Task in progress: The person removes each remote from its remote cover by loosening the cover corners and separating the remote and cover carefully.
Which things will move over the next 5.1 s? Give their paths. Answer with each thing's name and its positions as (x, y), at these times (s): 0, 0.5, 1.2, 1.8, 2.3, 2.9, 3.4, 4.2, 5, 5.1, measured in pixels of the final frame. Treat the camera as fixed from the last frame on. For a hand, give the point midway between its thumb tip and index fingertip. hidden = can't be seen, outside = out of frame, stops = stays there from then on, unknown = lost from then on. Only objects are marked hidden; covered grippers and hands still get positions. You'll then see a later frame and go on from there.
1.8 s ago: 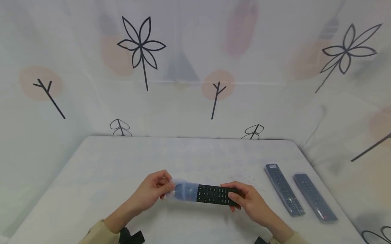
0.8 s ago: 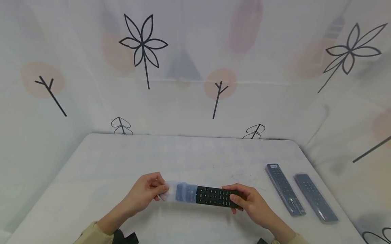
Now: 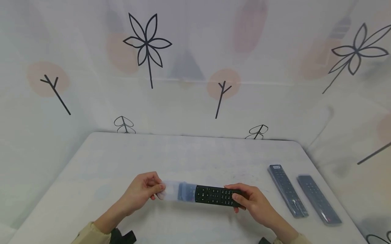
black remote control: (212, 196) (214, 195) (215, 197) (217, 197) (235, 195) (255, 192) (241, 193) (233, 195) (225, 187) (220, 187)
translucent remote cover: (177, 191) (175, 191) (175, 192) (174, 192) (153, 188) (128, 182) (135, 179) (133, 185) (139, 181) (140, 180)

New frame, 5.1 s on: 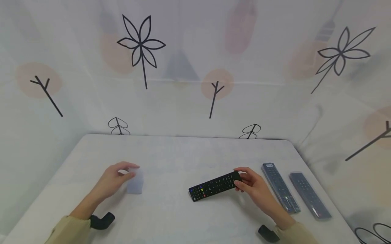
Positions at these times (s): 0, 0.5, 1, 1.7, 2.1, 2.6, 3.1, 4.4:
black remote control: (215, 186) (199, 188) (185, 185) (168, 182) (159, 186) (156, 188) (151, 188) (151, 188)
right hand: (240, 177) (221, 174) (203, 169) (184, 164) (173, 167) (165, 175) (163, 177) (232, 165)

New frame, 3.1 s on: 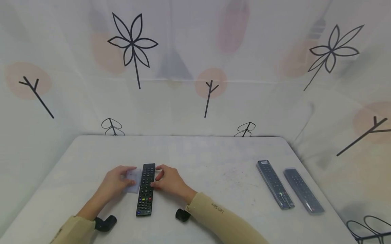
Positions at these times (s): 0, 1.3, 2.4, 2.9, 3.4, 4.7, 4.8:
black remote control: (274, 184) (274, 184) (274, 184) (275, 185) (274, 185) (251, 186) (248, 187)
translucent remote cover: (275, 186) (275, 186) (275, 186) (275, 186) (274, 186) (252, 188) (249, 188)
left hand: (139, 176) (139, 177) (139, 177) (140, 176) (140, 175) (144, 170) (147, 170)
right hand: (158, 178) (227, 163) (282, 172) (279, 172) (277, 173) (254, 173) (250, 173)

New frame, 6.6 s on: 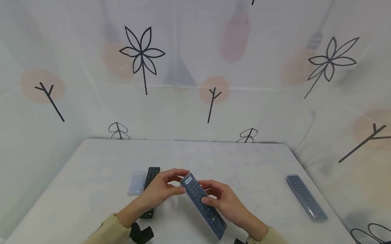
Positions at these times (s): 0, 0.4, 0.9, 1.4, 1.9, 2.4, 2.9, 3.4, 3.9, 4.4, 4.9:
black remote control: (204, 205) (200, 205) (198, 203) (199, 203) (194, 194) (191, 189) stops
translucent remote cover: (205, 206) (201, 206) (199, 205) (199, 204) (195, 196) (191, 191) stops
right hand: (204, 191) (200, 192) (198, 191) (198, 191) (197, 186) (201, 178) (199, 180) (199, 178) (201, 177) (203, 173) (206, 174)

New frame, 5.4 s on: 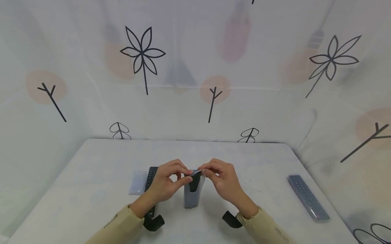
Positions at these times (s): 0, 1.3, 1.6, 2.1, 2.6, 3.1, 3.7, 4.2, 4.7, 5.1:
left hand: (196, 178) (197, 180) (197, 180) (195, 179) (193, 177) (193, 176) stops
right hand: (206, 172) (205, 173) (201, 178) (200, 178) (200, 178) (200, 177) (201, 175) (200, 173) (201, 171) (204, 173)

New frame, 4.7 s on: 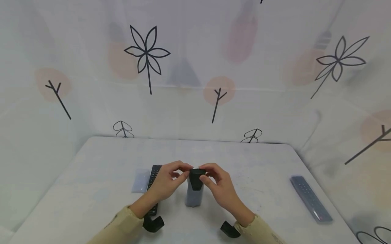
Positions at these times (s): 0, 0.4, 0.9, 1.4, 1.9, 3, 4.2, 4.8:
left hand: (196, 172) (196, 174) (196, 176) (195, 177) (192, 179) (193, 186) (194, 187) (193, 190)
right hand: (205, 173) (209, 174) (209, 180) (210, 179) (211, 181) (209, 186) stops

